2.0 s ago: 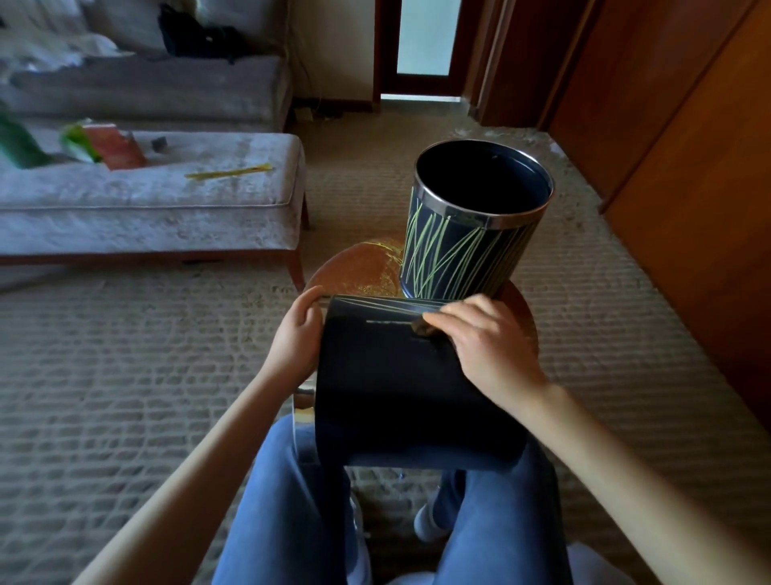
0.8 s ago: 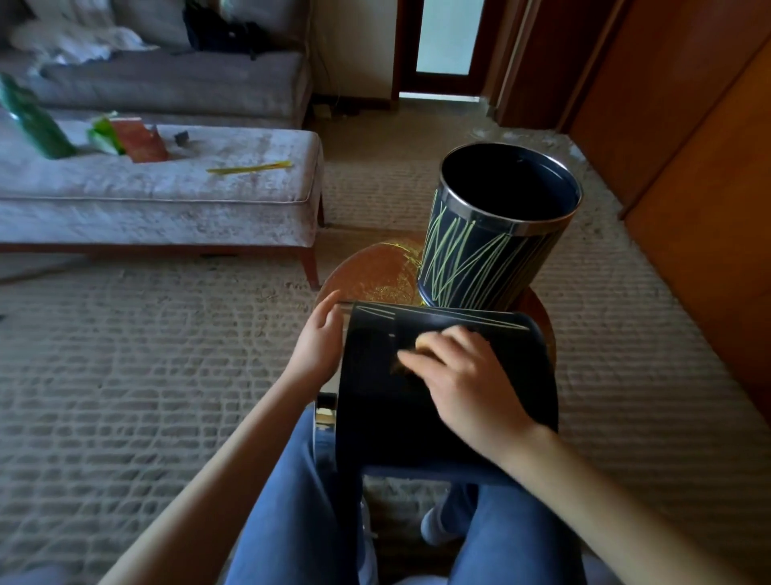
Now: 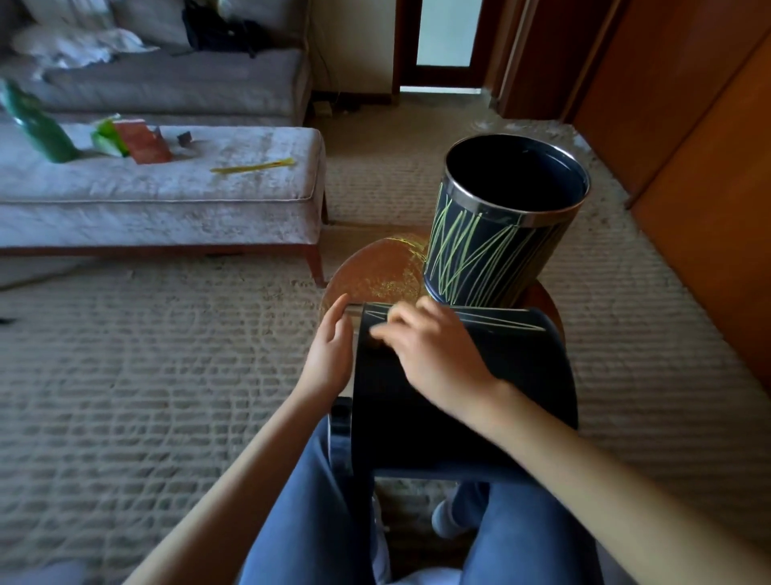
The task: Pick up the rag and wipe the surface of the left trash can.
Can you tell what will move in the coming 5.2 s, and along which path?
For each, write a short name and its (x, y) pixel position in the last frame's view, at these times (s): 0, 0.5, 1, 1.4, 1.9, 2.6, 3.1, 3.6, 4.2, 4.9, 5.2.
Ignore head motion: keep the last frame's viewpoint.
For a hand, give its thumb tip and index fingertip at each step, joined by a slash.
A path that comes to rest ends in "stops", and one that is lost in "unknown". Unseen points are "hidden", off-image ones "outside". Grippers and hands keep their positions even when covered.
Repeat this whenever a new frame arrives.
black trash can with metal rim: (448, 392) (449, 391) (445, 388) (440, 376) (442, 374) (440, 376) (440, 376) (443, 379) (447, 386) stops
small brown rag: (378, 339) (374, 401) (526, 358) (509, 398) (502, 390) (479, 391) (453, 403) (429, 402) (386, 402) (358, 301) (353, 348)
left hand: (351, 313)/(349, 296) (348, 305)/(364, 318) (352, 299)/(358, 324) (349, 290)/(351, 287) (352, 287)/(351, 280) (349, 299)/(355, 283) (349, 299)/(353, 282) (349, 299)/(355, 281) (351, 307)/(354, 287) (341, 309)/(346, 290) (340, 307)/(350, 293)
right hand: (398, 332)/(377, 327) (396, 399)/(374, 403) (545, 362)/(544, 339) (542, 406)/(522, 385) (549, 394)/(518, 375) (512, 375)/(483, 367) (480, 394)/(460, 389) (453, 395)/(432, 391) (412, 375)/(392, 377) (380, 293)/(360, 290) (382, 355)/(354, 351)

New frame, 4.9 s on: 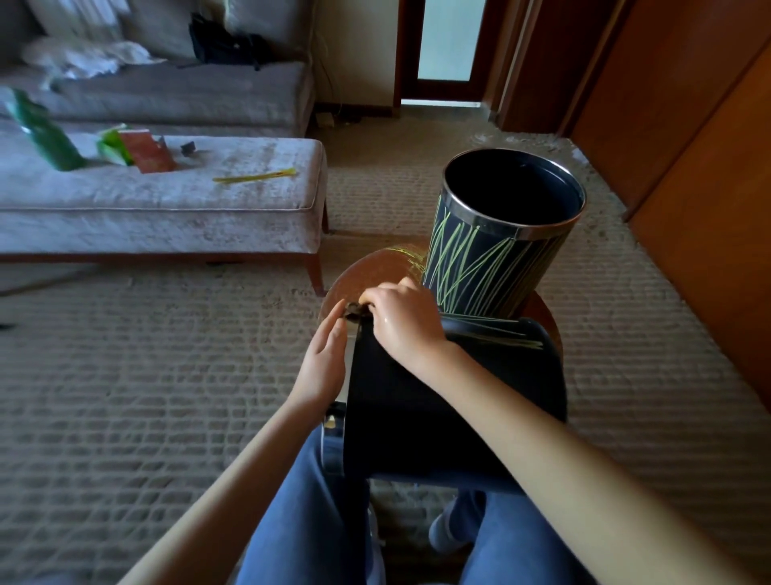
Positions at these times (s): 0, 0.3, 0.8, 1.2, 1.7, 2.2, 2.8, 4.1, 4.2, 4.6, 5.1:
black trash can with metal rim: (443, 400) (444, 400) (440, 395) (441, 378) (436, 376) (437, 374) (438, 374) (444, 386) stops
small brown rag: (357, 311) (350, 359) (539, 400) (583, 360) (537, 394) (527, 367) (475, 398) (388, 343) (384, 329) (376, 343) (392, 419)
left hand: (340, 319)/(345, 301) (338, 317)/(349, 303) (358, 302)/(364, 323) (346, 325)/(350, 340) (353, 300)/(357, 283) (352, 299)/(356, 280) (353, 300)/(357, 281) (353, 312)/(356, 292) (351, 313)/(356, 292) (350, 322)/(353, 299) (344, 319)/(356, 300)
right hand: (378, 304)/(358, 300) (380, 366)/(351, 362) (558, 379)/(539, 356) (580, 357)/(587, 334) (544, 415)/(531, 395) (533, 387)/(512, 365) (502, 402)/(476, 390) (425, 339)/(402, 332) (422, 336)/(403, 330) (404, 337)/(392, 337) (399, 406)/(383, 401)

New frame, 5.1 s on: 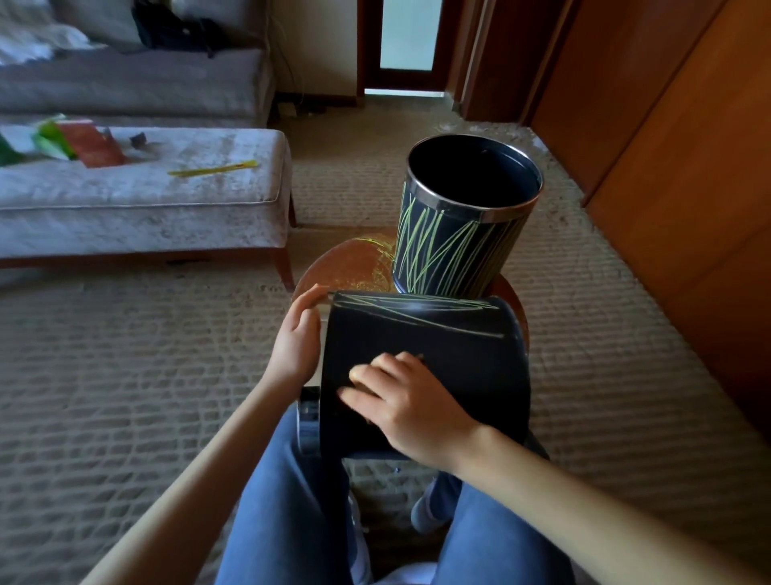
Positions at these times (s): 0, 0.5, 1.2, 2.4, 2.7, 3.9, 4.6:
black trash can with metal rim: (416, 375) (417, 360) (415, 364) (414, 361) (416, 365) (422, 364) (422, 367)
small brown rag: (365, 404) (537, 345) (491, 350) (448, 357) (424, 305) (369, 331) (332, 369)
left hand: (312, 309)/(325, 289) (320, 298)/(320, 330) (317, 295)/(322, 280) (327, 291)/(331, 278) (324, 295)/(330, 283) (326, 293)/(331, 273) (317, 298)/(323, 280)
right hand: (371, 390)/(356, 387) (555, 316)/(544, 309) (499, 363)/(498, 344) (473, 365)/(455, 354) (446, 304)/(429, 298) (395, 340)/(375, 335) (359, 366)/(344, 370)

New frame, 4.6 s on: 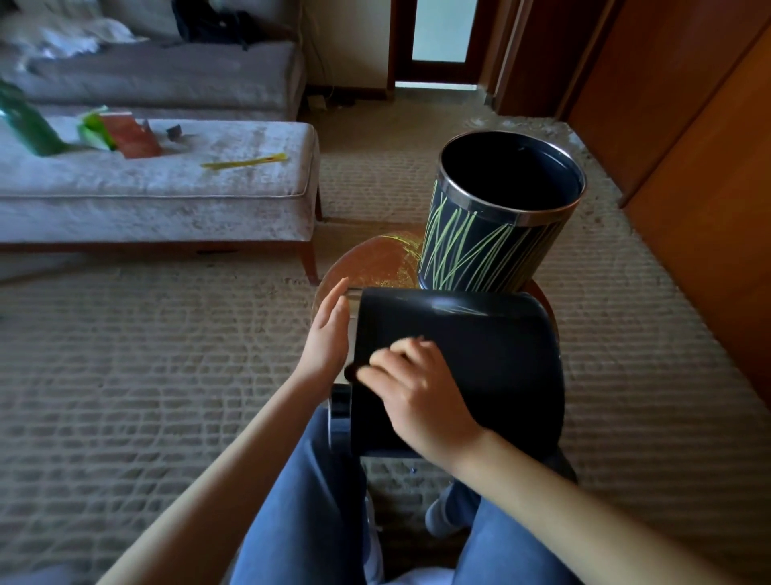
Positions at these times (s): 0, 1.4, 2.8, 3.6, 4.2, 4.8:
black trash can with metal rim: (447, 374) (445, 387) (452, 388) (449, 389) (443, 395) (445, 404)
small brown rag: (355, 373) (460, 384) (394, 378) (421, 365) (536, 327) (560, 399)
left hand: (343, 298)/(350, 279) (346, 307)/(345, 290) (339, 328)/(350, 355) (336, 322)/(350, 348) (356, 295)/(363, 325) (349, 300)/(356, 326)
right hand: (383, 371)/(368, 374) (459, 414)/(419, 399) (385, 397)/(368, 359) (422, 386)/(409, 348) (544, 317)/(536, 304) (571, 414)/(573, 373)

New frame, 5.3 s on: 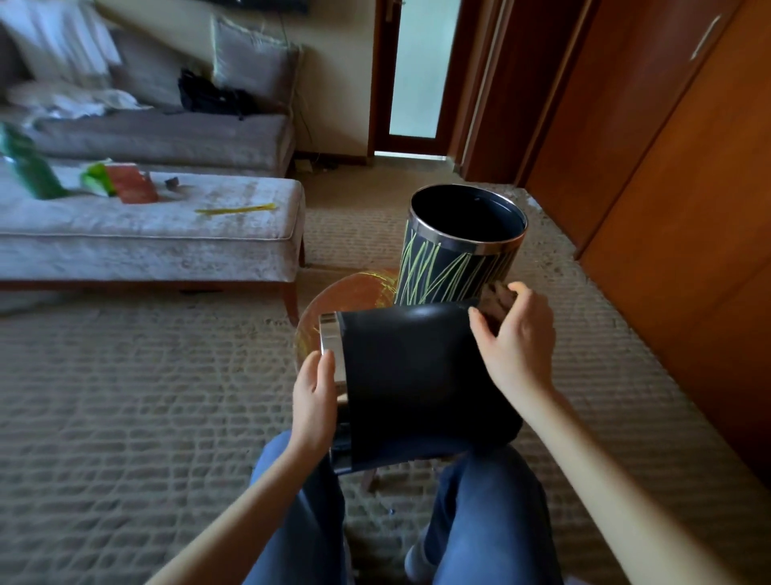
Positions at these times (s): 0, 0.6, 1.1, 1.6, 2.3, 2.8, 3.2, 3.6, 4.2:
black trash can with metal rim: (419, 384) (432, 405) (428, 404) (432, 405) (413, 367) (420, 366) (416, 368) (421, 377) (427, 394)
small brown rag: (495, 304) (501, 330) (505, 350) (499, 343) (490, 333) (496, 347) (501, 359) (507, 368) (471, 306)
left hand: (327, 346)/(343, 367) (317, 338)/(339, 351) (319, 329)/(336, 348) (319, 334)/(339, 351) (328, 329)/(334, 353) (328, 335)/(346, 338) (327, 331)/(332, 350) (327, 313)/(335, 333) (336, 380)/(341, 407)
right hand: (475, 310)/(506, 295) (378, 327)/(384, 322) (505, 356)/(502, 340) (380, 374)/(371, 348) (493, 340)/(494, 322) (345, 360)/(339, 332) (506, 368)/(504, 343) (520, 367)/(508, 354) (475, 306)/(471, 307)

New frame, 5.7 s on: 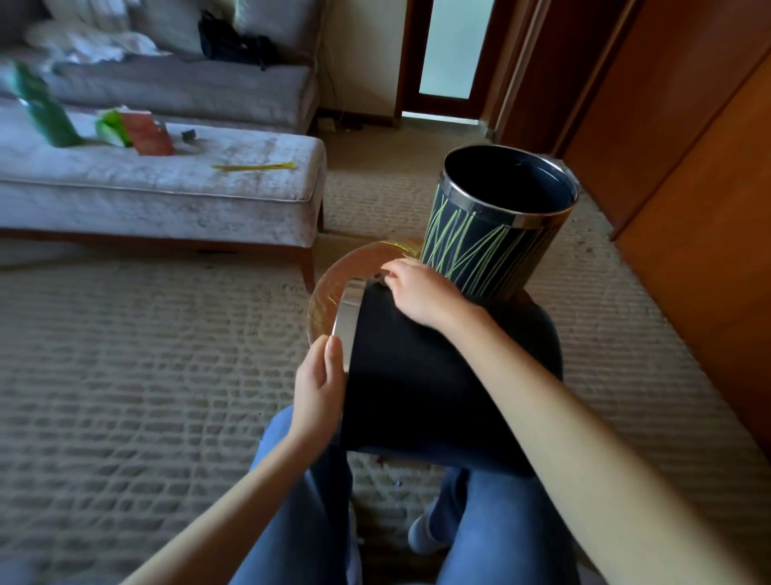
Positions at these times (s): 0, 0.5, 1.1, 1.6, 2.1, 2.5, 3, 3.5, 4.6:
black trash can with metal rim: (448, 378) (442, 371) (439, 366) (451, 364) (426, 331) (423, 339) (427, 341) (421, 330) (414, 321)
small brown rag: (382, 276) (428, 330) (519, 335) (395, 339) (486, 298) (413, 258) (496, 240) (450, 292) (459, 374)
left hand: (333, 336)/(340, 365) (335, 329)/(346, 358) (344, 271)/(356, 297) (336, 297)/(348, 324) (375, 251)/(358, 276) (395, 197)/(377, 246) (433, 215)/(404, 239) (434, 209)/(394, 225) (415, 196)/(378, 218)
right hand: (390, 274)/(386, 266) (455, 362)/(439, 324) (530, 359)/(532, 325) (413, 372)/(401, 335) (491, 319)/(486, 289) (419, 275)/(425, 232) (491, 258)/(494, 231) (458, 315)/(455, 275) (459, 400)/(444, 365)

